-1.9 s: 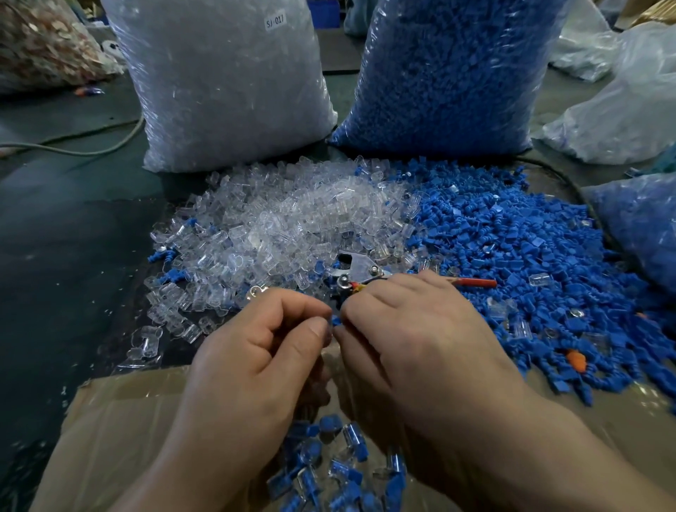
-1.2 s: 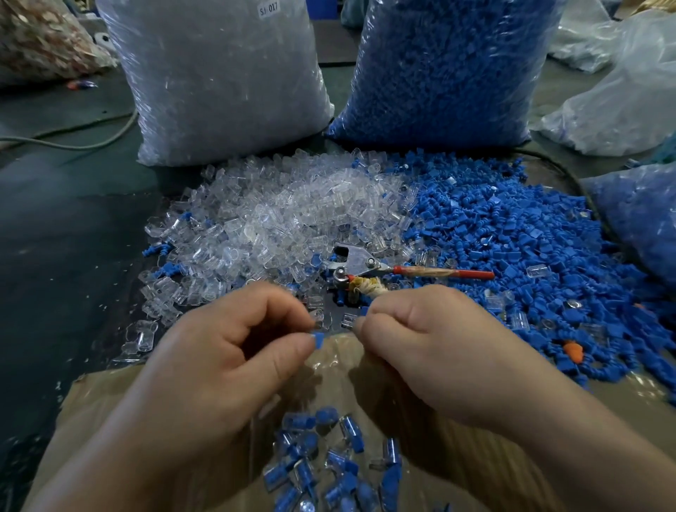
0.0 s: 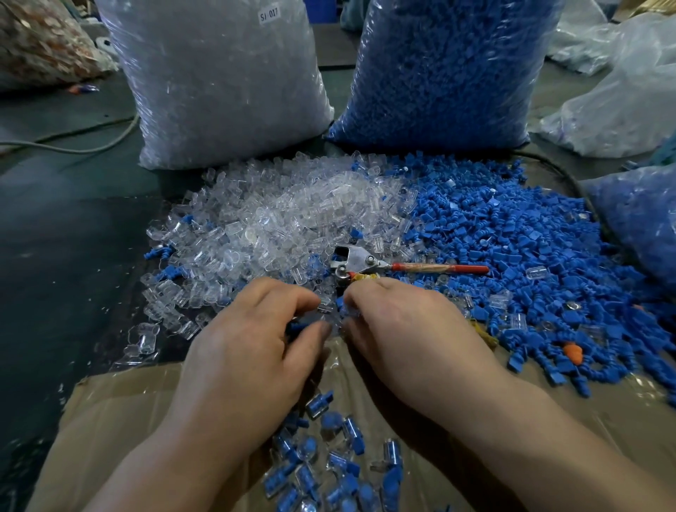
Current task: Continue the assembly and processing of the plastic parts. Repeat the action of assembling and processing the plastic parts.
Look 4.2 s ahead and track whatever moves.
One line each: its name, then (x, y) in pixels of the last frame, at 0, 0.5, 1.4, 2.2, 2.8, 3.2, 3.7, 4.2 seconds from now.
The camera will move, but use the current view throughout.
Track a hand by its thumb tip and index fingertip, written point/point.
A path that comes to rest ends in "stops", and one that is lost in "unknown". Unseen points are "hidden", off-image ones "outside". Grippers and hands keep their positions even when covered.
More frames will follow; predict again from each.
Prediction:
pliers with red and taped yellow handles: (389, 270) (389, 270) (389, 270) (366, 276) (377, 276) (347, 296) (356, 296) (357, 300)
blue and clear plastic part: hidden (333, 317) (326, 310) (314, 308) (309, 301) (277, 287) (286, 285) (289, 283)
left hand: (326, 325)/(325, 308) (318, 321)/(312, 307) (329, 330)/(326, 299) (316, 313)/(303, 299) (304, 314)/(299, 300) (272, 294)/(268, 278) (277, 302)/(276, 283) (280, 301)/(279, 281)
right hand: (343, 307)/(342, 307) (330, 325)/(322, 289) (335, 314)/(323, 310) (361, 305)/(363, 243) (384, 293)/(394, 260) (366, 331)/(356, 290) (381, 331)/(357, 272) (360, 334)/(349, 291)

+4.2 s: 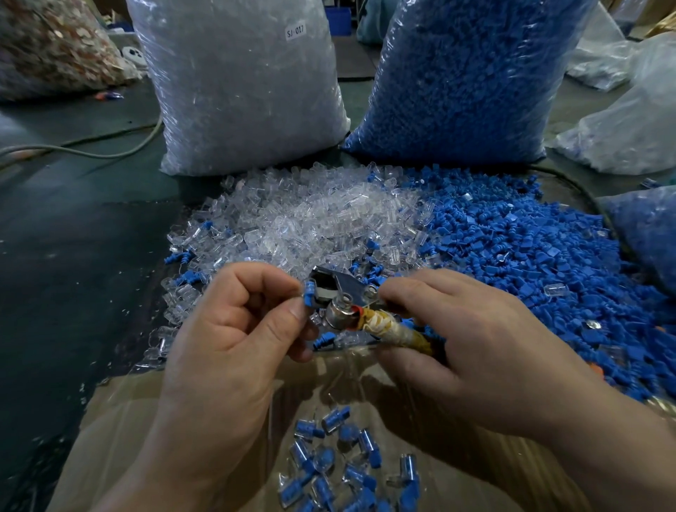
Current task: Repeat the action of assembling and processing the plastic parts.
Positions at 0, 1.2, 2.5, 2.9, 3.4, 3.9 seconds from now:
pliers with red and taped yellow handles: (378, 315) (407, 283) stops
blue and clear plastic part: (309, 295) (348, 325) (328, 406) stops
left hand: (300, 312)/(300, 293) (342, 334)/(350, 333) (332, 344)/(333, 325) (336, 352)/(334, 345) (319, 319)/(332, 296) (324, 321)/(320, 296)
right hand: (380, 348)/(367, 303) (352, 325)/(366, 334) (322, 340)/(335, 319) (337, 342)/(368, 342) (348, 308)/(349, 326) (348, 319)/(332, 322)

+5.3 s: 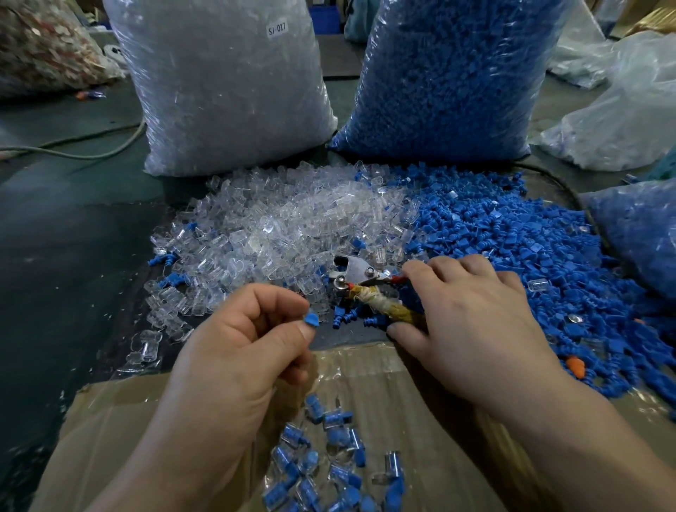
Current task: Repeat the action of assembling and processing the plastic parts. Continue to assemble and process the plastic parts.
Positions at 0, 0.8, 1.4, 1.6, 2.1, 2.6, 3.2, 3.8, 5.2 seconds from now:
pliers with red and taped yellow handles: (381, 291) (350, 308) (354, 314) (353, 315) (355, 314) (368, 299) (393, 277) stops
blue and clear plastic part: (311, 319) (283, 301) (285, 296) (286, 294) (285, 293) (285, 312) (328, 324) (332, 331) hidden
left hand: (307, 337)/(310, 314) (280, 315)/(286, 292) (277, 317)/(282, 293) (280, 313)/(276, 290) (279, 313)/(279, 290) (281, 324)/(289, 312) (319, 326)/(323, 316) (326, 339)/(324, 328) (321, 344)/(318, 326)
right hand: (379, 319)/(399, 261) (371, 342)/(358, 289) (356, 345)/(352, 305) (350, 345)/(352, 311) (353, 347)/(359, 322) (363, 331)/(376, 282) (332, 326)/(345, 335) (335, 325)/(344, 365) (319, 320)/(337, 314)

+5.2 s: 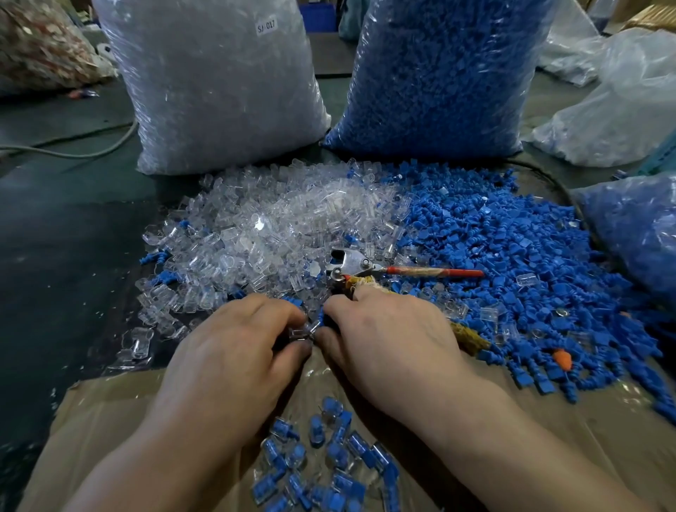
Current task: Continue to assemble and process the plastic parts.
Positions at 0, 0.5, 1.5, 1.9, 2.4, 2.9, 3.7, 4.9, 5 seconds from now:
pliers with red and taped yellow handles: (384, 278) (384, 278) (384, 278) (384, 278) (371, 280) (371, 248) (340, 308) (370, 279) (370, 279)
blue and clear plastic part: hidden hidden (310, 322) (309, 324) (307, 317) (289, 299) (278, 300) (319, 323) (319, 321)
left hand: (312, 341)/(309, 323) (300, 335)/(301, 319) (326, 339)/(316, 324) (327, 346)/(318, 319) (306, 331)/(306, 318) (286, 321)/(288, 300) (278, 323)/(282, 297) (315, 313)/(320, 310) (317, 303)/(319, 302)
right hand: (311, 317)/(328, 311) (353, 324)/(341, 334) (316, 316)/(306, 315) (323, 323)/(303, 308) (369, 308)/(388, 253) (375, 291)/(380, 253) (357, 351)/(333, 292) (318, 324)/(331, 333) (328, 317)/(341, 329)

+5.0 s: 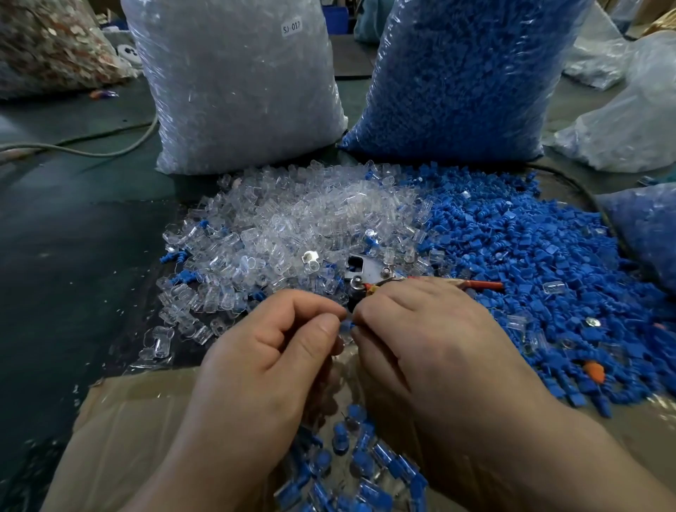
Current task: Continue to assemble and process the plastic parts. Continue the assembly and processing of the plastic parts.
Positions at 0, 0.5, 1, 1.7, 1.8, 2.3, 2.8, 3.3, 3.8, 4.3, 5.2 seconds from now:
blue and clear plastic part: (345, 326) (357, 361) hidden hidden hidden hidden hidden hidden hidden hidden hidden
small blue plastic insert: hidden hidden hidden hidden hidden (350, 308) (364, 319) (370, 295) (337, 322) (342, 321) (312, 309)
small clear plastic housing: hidden hidden hidden hidden (315, 328) (325, 313) (335, 316) (327, 306) (327, 320) (336, 325) hidden
left hand: (346, 307)/(348, 306) (363, 368)/(361, 343) (353, 365)/(338, 377) (331, 341)/(318, 334) (328, 337)/(317, 325) (334, 346)/(323, 297) (343, 350)/(334, 302) (335, 336)/(332, 289) (358, 353)/(340, 309) (344, 358)/(347, 308) (306, 330)/(314, 309)
right hand: (355, 322)/(365, 334) (364, 358)/(392, 402) (324, 340)/(343, 275) (354, 324)/(352, 329) (352, 319)/(353, 324) (352, 302)/(342, 317) (363, 316)/(333, 305) (359, 304)/(359, 280) (344, 326)/(327, 312) (346, 323)/(341, 318) (405, 302)/(413, 256)

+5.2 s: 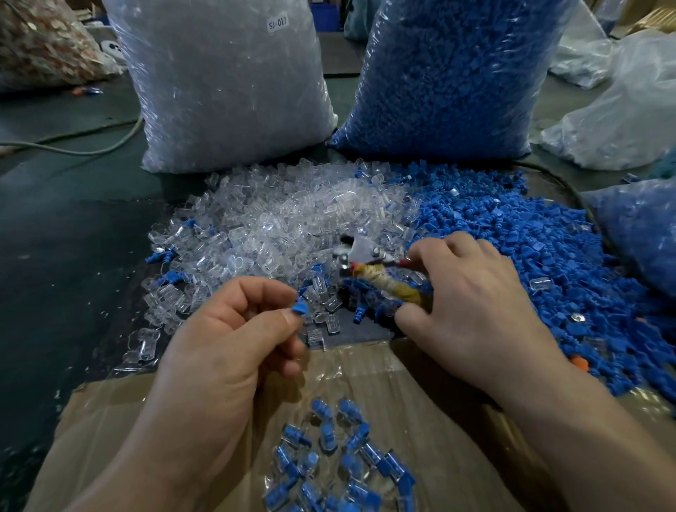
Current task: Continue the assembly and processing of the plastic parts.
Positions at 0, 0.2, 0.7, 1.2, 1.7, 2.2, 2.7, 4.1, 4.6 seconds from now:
pliers with red and taped yellow handles: (386, 273) (378, 246) (346, 310) (356, 314) (379, 283) (395, 281) stops
small blue plastic insert: (300, 308) (285, 294) (278, 290) (286, 300) (311, 322) (326, 319) (333, 351) hidden hidden
left hand: (293, 330)/(302, 308) (277, 314)/(286, 295) (277, 304)/(277, 289) (284, 315)/(293, 293) (301, 325)/(309, 308) (310, 307)/(318, 302) (325, 359)/(330, 337) (308, 354)/(325, 335) (314, 329)/(313, 337)
right hand: (394, 300)/(402, 254) (388, 298)/(386, 249) (372, 352)/(352, 287) (371, 356)/(361, 314) (374, 311)/(393, 265) (346, 333)/(343, 324) (342, 332)/(371, 377) (333, 327)/(338, 330) (434, 234)/(481, 199)

